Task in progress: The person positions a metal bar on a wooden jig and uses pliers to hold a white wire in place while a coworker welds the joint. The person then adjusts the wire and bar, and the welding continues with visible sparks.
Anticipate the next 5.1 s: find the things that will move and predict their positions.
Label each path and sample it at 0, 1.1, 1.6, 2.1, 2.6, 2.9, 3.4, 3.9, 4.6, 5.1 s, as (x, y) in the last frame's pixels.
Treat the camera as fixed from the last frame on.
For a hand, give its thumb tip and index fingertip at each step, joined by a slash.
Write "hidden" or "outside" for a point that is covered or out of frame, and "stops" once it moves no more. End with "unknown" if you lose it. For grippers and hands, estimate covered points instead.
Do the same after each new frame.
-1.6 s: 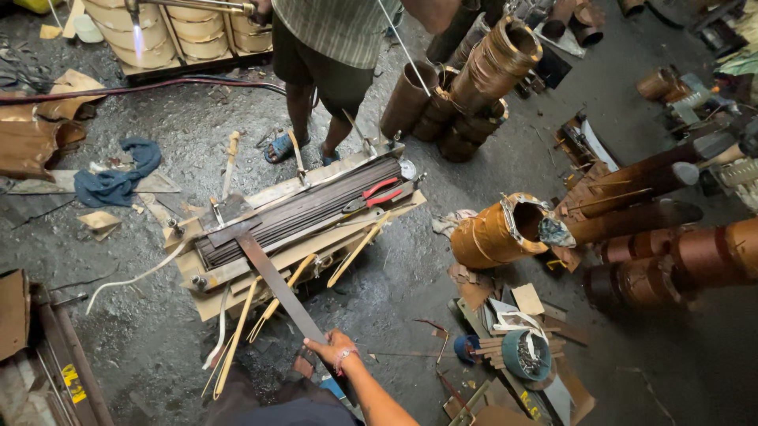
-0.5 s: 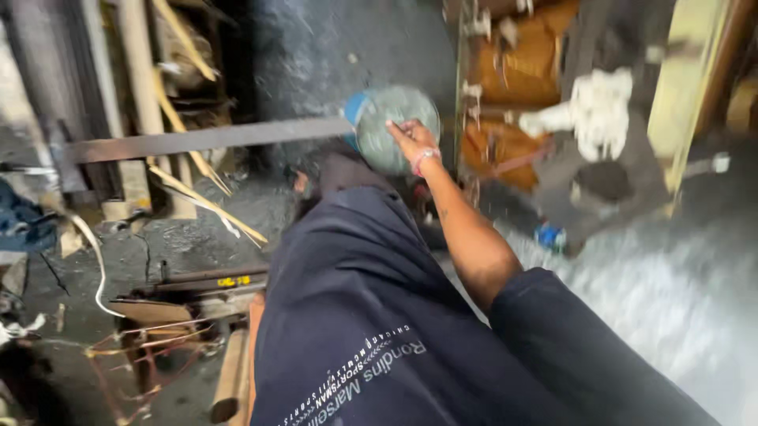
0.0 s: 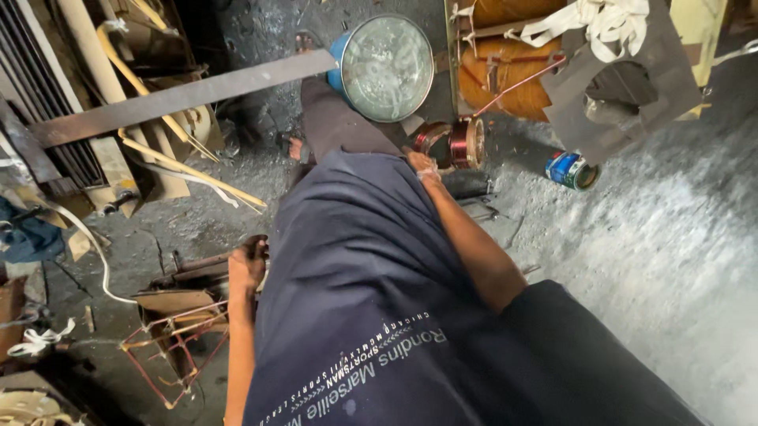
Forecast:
long flat metal bar with square end plate: (166, 101) (166, 101) (166, 101) (166, 101) (166, 101) (166, 101) (166, 101) (166, 101) (106, 78) (159, 82)
left hand: (261, 240)/(264, 235) (315, 183)/(315, 185) (367, 156)/(355, 161) (328, 130)/(324, 131) (323, 76)/(320, 82) (315, 77)/(311, 89) (281, 85)/(282, 100) (226, 45)/(237, 95) (220, 25)/(215, 79) (283, 50)/(284, 76)
right hand: (390, 149)/(404, 157) (406, 21)/(420, 15) outside outside outside outside outside outside outside outside

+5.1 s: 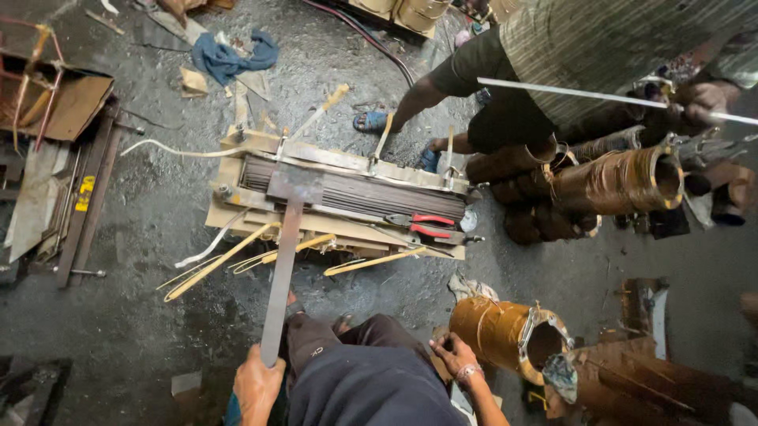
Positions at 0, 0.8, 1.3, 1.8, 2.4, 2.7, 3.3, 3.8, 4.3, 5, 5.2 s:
long flat metal bar with square end plate: (285, 260) (286, 250) (288, 248) (291, 250) (293, 251) (305, 287) (392, 309) (434, 295) (437, 271) (427, 266) (426, 268)
red-handled pliers: (419, 224) (419, 224) (414, 227) (347, 212) (348, 208) (420, 268) (490, 299) (494, 301) (488, 293) (481, 191) (500, 183)
left hand: (279, 359)/(262, 350) (293, 335)/(273, 338) (304, 335)/(286, 339) (311, 336)/(294, 336) (316, 341)/(299, 341) (315, 401)/(295, 396) (367, 421)/(347, 410) (412, 386)/(389, 381) (418, 352)/(399, 351) (406, 345)/(391, 343) (405, 347)/(390, 345)
right hand: (431, 345)/(442, 349) (423, 249)/(433, 237) (424, 241)/(433, 218) (359, 229)/(348, 217) (362, 229)/(364, 241) (427, 294)/(420, 286) (488, 323)/(478, 319) (492, 327)/(481, 323) (488, 319)/(479, 313) (474, 214)/(500, 198) (478, 201)/(508, 193)

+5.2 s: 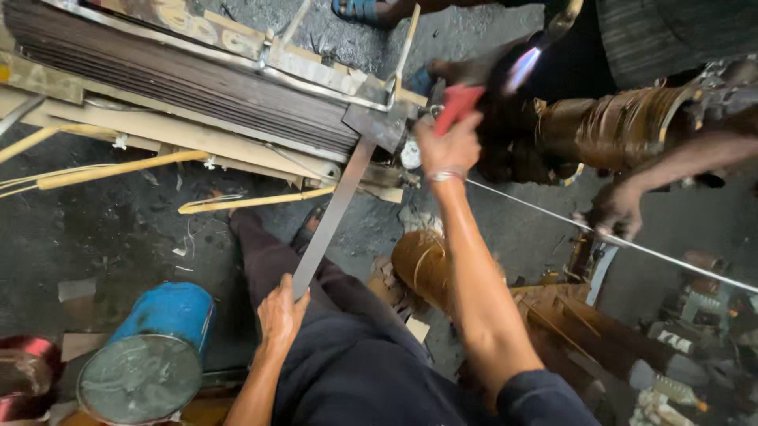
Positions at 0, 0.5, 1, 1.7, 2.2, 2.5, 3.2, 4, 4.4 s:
long flat metal bar with square end plate: (339, 206) (334, 206) (305, 256) (306, 230) (308, 222) (309, 224) (317, 217) stops
red-handled pliers: (459, 102) (402, 148) (391, 258) (411, 254) (419, 192) (452, 168) (457, 157) (391, 170) (405, 142)
left hand: (308, 290)/(291, 285) (302, 292)/(287, 286) (270, 359)/(254, 351) (284, 329)/(265, 326) (283, 317)/(259, 315) (280, 321)/(258, 315) (286, 311)/(264, 310) (286, 298)/(265, 296) (293, 300)/(273, 298)
right hand: (427, 124)/(472, 119) (382, 182)/(419, 174) (381, 303)/(397, 288) (398, 294)/(415, 283) (397, 232)/(416, 215) (422, 210)/(442, 196) (425, 204)/(448, 190) (377, 198)/(378, 193) (382, 171)/(403, 171)

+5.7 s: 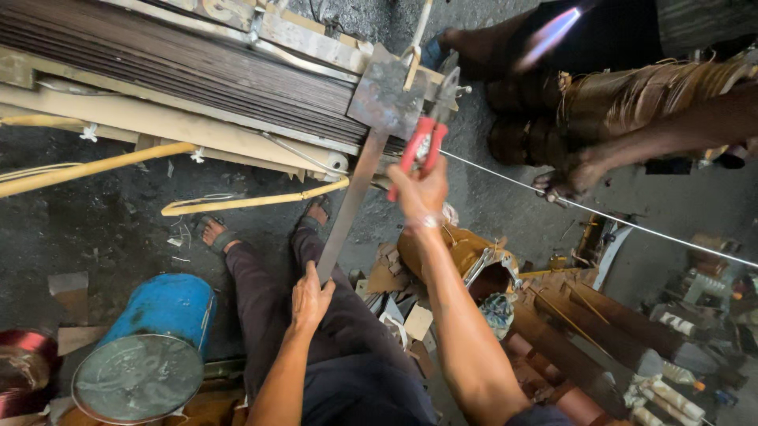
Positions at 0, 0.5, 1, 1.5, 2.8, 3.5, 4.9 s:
long flat metal bar with square end plate: (355, 195) (351, 202) (298, 220) (314, 237) (357, 209) (375, 223) (327, 260)
red-handled pliers: (429, 133) (401, 155) (399, 237) (412, 244) (390, 255) (480, 177) (506, 175)
left hand: (331, 279)/(310, 260) (327, 283)/(308, 267) (238, 334)/(228, 319) (277, 307)/(261, 296) (359, 312)/(349, 277) (344, 315)/(314, 293) (291, 359)/(276, 348)
right hand: (399, 170)/(419, 161) (374, 192)/(387, 178) (381, 285)/(400, 269) (394, 290)/(414, 274) (397, 300)/(387, 282) (546, 209)/(523, 181) (574, 194)/(568, 178)

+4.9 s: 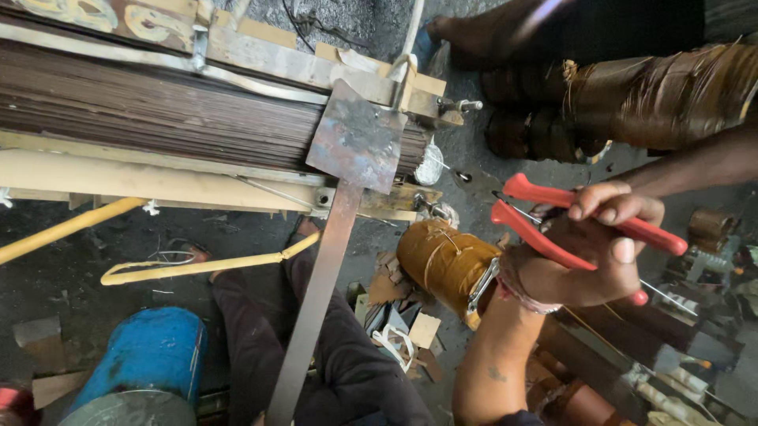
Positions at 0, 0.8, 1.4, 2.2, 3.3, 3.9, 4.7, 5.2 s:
long flat metal bar with square end plate: (322, 282) (329, 281) (359, 258) (355, 247) (348, 263) (372, 244) (372, 242) (369, 233)
red-handled pliers: (533, 213) (526, 207) (512, 131) (497, 137) (511, 177) (470, 105) (462, 115) (498, 127)
left hand: (290, 396)/(273, 385) (298, 395)/(274, 381) (351, 375)/(317, 362) (337, 354)/(313, 344) (320, 379)/(295, 358) (349, 342)/(327, 332) (354, 332)/(330, 321) (353, 326)/(327, 315)
right hand: (626, 242)/(613, 218) (617, 241)/(599, 216) (588, 115)/(592, 113) (564, 130)/(572, 121) (570, 185)/(583, 169) (517, 71)/(524, 70) (513, 106)/(530, 97) (542, 128)/(556, 102)

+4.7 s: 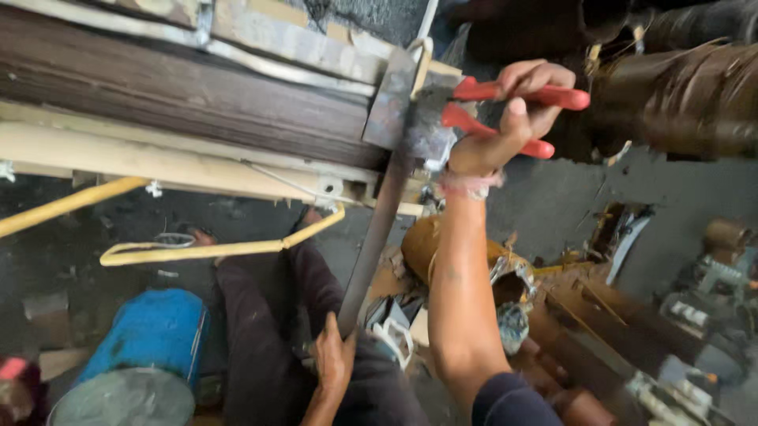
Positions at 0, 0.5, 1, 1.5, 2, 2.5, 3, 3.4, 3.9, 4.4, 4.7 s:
long flat metal bar with square end plate: (377, 234) (374, 225) (375, 220) (365, 218) (365, 257) stops
red-handled pliers: (476, 106) (514, 120) (487, 118) (461, 352) outside (140, 337) (152, 332) (250, 221) (253, 200) stops
left hand: (355, 323)/(332, 311) (355, 317)/(329, 305) (360, 310)/(331, 292) (348, 311)/(315, 282) (290, 374)/(308, 392) (152, 357)/(99, 303) (146, 374)/(130, 296) outside outside outside outside
right hand: (532, 99)/(551, 90) (561, 124)/(578, 96) (528, 116)/(541, 94) (484, 375)/(490, 349) outside (197, 392)/(203, 378) (164, 278)/(144, 278) (253, 182)/(277, 199) (250, 181)/(313, 179) (183, 336)/(196, 328) (209, 368)/(225, 359)

